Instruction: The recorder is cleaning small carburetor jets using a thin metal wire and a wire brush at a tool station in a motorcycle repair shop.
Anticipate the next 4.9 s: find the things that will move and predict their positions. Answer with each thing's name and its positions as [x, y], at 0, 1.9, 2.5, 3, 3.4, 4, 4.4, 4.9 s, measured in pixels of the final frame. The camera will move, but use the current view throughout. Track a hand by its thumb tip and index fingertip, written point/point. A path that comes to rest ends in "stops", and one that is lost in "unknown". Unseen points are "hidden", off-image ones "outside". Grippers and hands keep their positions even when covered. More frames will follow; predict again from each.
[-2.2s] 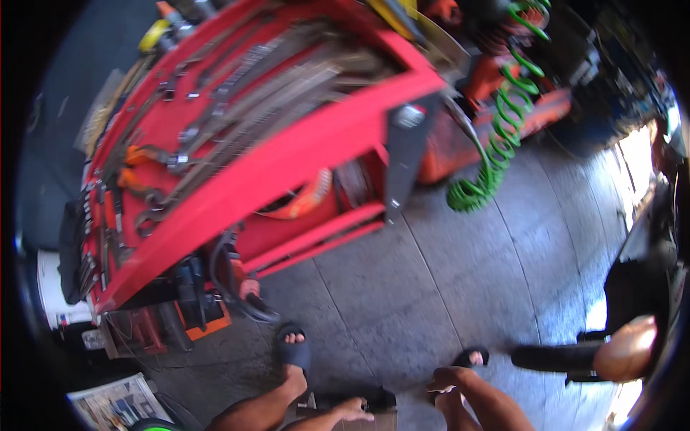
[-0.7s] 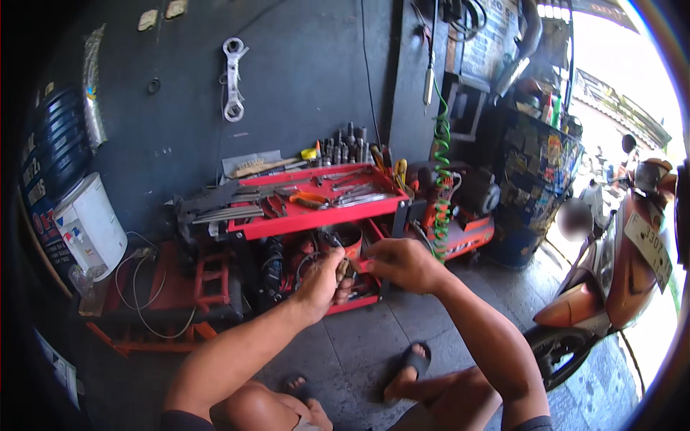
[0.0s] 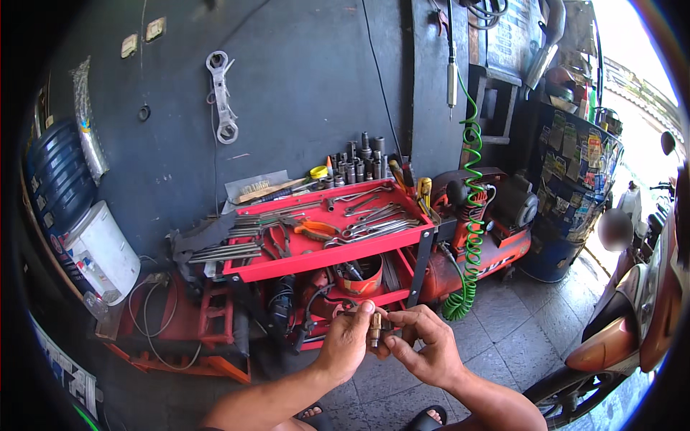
tan fuel injector with metal nozzle: [375, 326] [370, 335] [366, 336] [367, 346] [367, 345] [366, 342] [367, 338] [370, 339]
small screwdriver with black and yellow handle: hidden [394, 342] [388, 345] [380, 349] [378, 351] [376, 349] [376, 345] [393, 330]
left hand: [364, 301]/[387, 318] [362, 337]/[366, 313] [362, 338]/[366, 318] [370, 353]/[375, 333] [372, 351]/[373, 332] [371, 350]/[372, 329] [370, 342]/[370, 318] [359, 335]/[380, 323]
right hand: [391, 341]/[392, 319] [395, 354]/[394, 343] [392, 357]/[386, 337] [390, 362]/[380, 335] [386, 364]/[381, 336] [386, 360]/[375, 331] [383, 357]/[381, 327] [377, 340]/[371, 333]

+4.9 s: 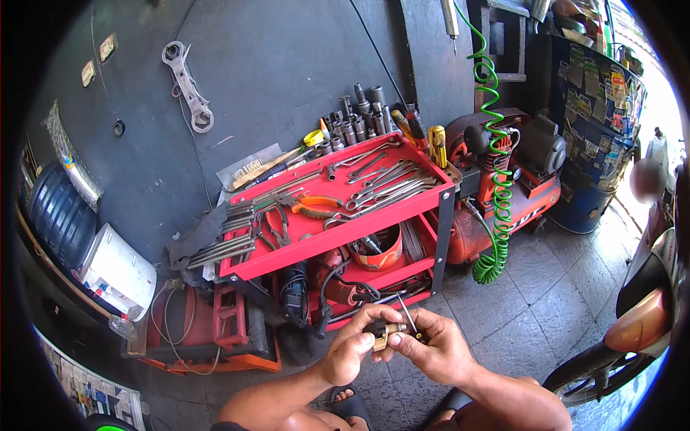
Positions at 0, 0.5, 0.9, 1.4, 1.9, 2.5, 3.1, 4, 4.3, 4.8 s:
tan fuel injector with metal nozzle: [385, 336] [383, 334] [377, 336] [380, 339] [379, 336] [367, 317] [364, 316] [388, 283] [396, 291] [411, 304]
black plastic injector cap: [375, 328] [373, 323] [376, 322] hidden hidden hidden [355, 315] hidden hidden hidden
small screwdriver with black and yellow handle: [412, 323] [396, 333] [401, 336] [390, 338] [403, 326] [396, 343] [388, 340] hidden hidden hidden
left hand: [370, 335]/[395, 315] [369, 320]/[384, 321] [362, 307]/[385, 322] [371, 312]/[387, 323] [376, 307]/[395, 322] [348, 294]/[369, 302] [343, 299]/[367, 305] [377, 265]/[390, 282] [413, 258]/[424, 276] [394, 291]/[414, 304]
right hand: [392, 338]/[387, 328] [377, 351]/[394, 334] [377, 356]/[395, 336] [376, 353]/[396, 338] [387, 338]/[396, 336] [402, 354]/[391, 327] [392, 352]/[385, 321] [400, 309]/[396, 288] [401, 302]/[392, 290] [421, 337]/[418, 314]

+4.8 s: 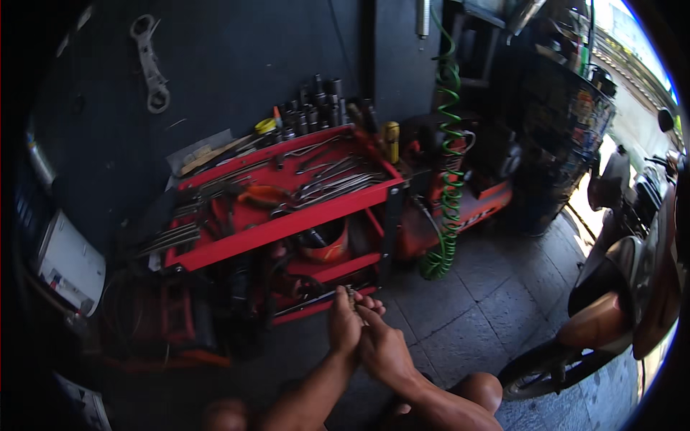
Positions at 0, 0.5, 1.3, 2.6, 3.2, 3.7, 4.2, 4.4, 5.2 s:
tan fuel injector with metal nozzle: [354, 300] [340, 305] [337, 319] [349, 328] [320, 364] [323, 367] [317, 364] [326, 384] [342, 351]
black plastic injector cap: hidden [333, 307] [331, 321] hidden [297, 378] [299, 382] [291, 377] [296, 399] [293, 352]
small screwdriver with black and yellow handle: hidden [358, 320] [357, 336] [375, 317] [342, 348] [349, 353] [345, 356] [360, 370] [372, 352]
left hand: [336, 286]/[357, 299] [319, 291]/[347, 299] [315, 301]/[338, 309] [332, 327]/[345, 332] [320, 369]/[319, 351] [327, 370]/[321, 354] [321, 370]/[317, 352] [329, 392]/[323, 373] [306, 350]/[318, 344]
right hand: [366, 332]/[361, 309] [365, 326]/[357, 307] [367, 347]/[357, 327] [360, 329]/[357, 324] [332, 363]/[324, 350] [332, 364]/[323, 354] [328, 369]/[319, 359] [330, 393]/[329, 375] [349, 356]/[350, 347]

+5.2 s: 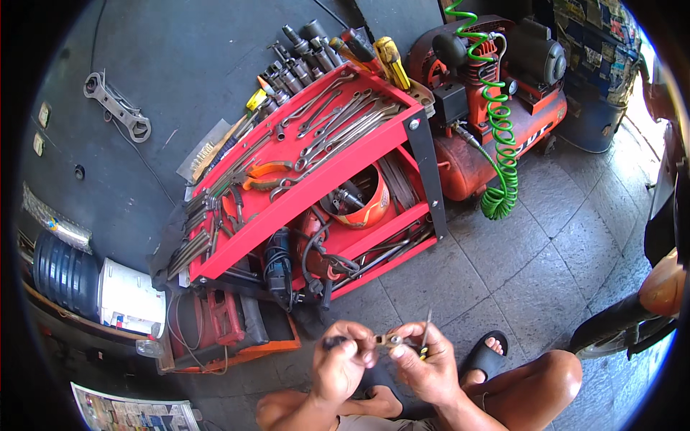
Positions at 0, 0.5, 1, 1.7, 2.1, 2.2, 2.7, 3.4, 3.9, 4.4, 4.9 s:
tan fuel injector with metal nozzle: [388, 340] [429, 316] [426, 318] [343, 356] [310, 365] [312, 363] [321, 357] [323, 357] [327, 361] [334, 357] [333, 361]
black plastic injector cap: [335, 344] [363, 325] hidden hidden [456, 332] stops
small screwdriver with black and yellow handle: [425, 338] [461, 317] [463, 324] [422, 336] [348, 382] [348, 380] [352, 378] [351, 378] [353, 378] stops
left hand: [345, 343]/[360, 334] [383, 323]/[389, 322] [421, 318]/[431, 309] [344, 362]/[354, 344] [316, 373]/[323, 358] [317, 370]/[324, 356] [326, 367]/[332, 353] [325, 366]/[334, 356] [330, 371]/[339, 359] [341, 366]/[346, 354] [342, 367]/[345, 355]
right hand: [395, 347]/[399, 333] [429, 326]/[433, 313] [431, 331]/[435, 320] [412, 351]/[399, 336] [360, 397]/[342, 364] [359, 395]/[341, 362] [364, 392]/[344, 361] [367, 396]/[346, 365] [370, 396]/[349, 368] [374, 393]/[354, 365] [374, 391]/[356, 366]

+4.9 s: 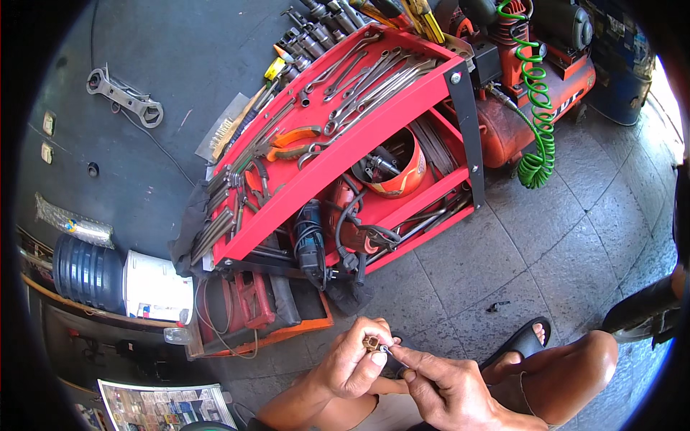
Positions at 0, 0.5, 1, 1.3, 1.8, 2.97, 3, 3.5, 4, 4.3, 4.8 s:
tan fuel injector with metal nozzle: [373, 345] [377, 344] [374, 349] [375, 352] [375, 355] [389, 342] [388, 343] [387, 350] [390, 346] [393, 346] [398, 348]
small screwdriver with black and yellow handle: [400, 362] [407, 366] [413, 364] [405, 369] [406, 370] [417, 365] [417, 365] [417, 371] [423, 367] stops
left hand: [383, 352]/[386, 339] [382, 357]/[390, 344] [381, 359]/[388, 344] [383, 360]/[391, 345] [384, 361]/[392, 345] [383, 351]/[399, 341] [384, 350]/[400, 341] [385, 357]/[395, 350] [389, 357]/[401, 347] [388, 350]/[402, 346] [397, 350]/[400, 352]
right hand: [417, 379]/[399, 351] [422, 384]/[402, 356] [426, 383]/[409, 353] [421, 388]/[404, 360] [421, 386]/[404, 357] [429, 382]/[411, 349] [429, 383]/[411, 350] [429, 385]/[412, 353] [435, 382]/[416, 351] [436, 383]/[416, 352] [440, 387]/[415, 357]

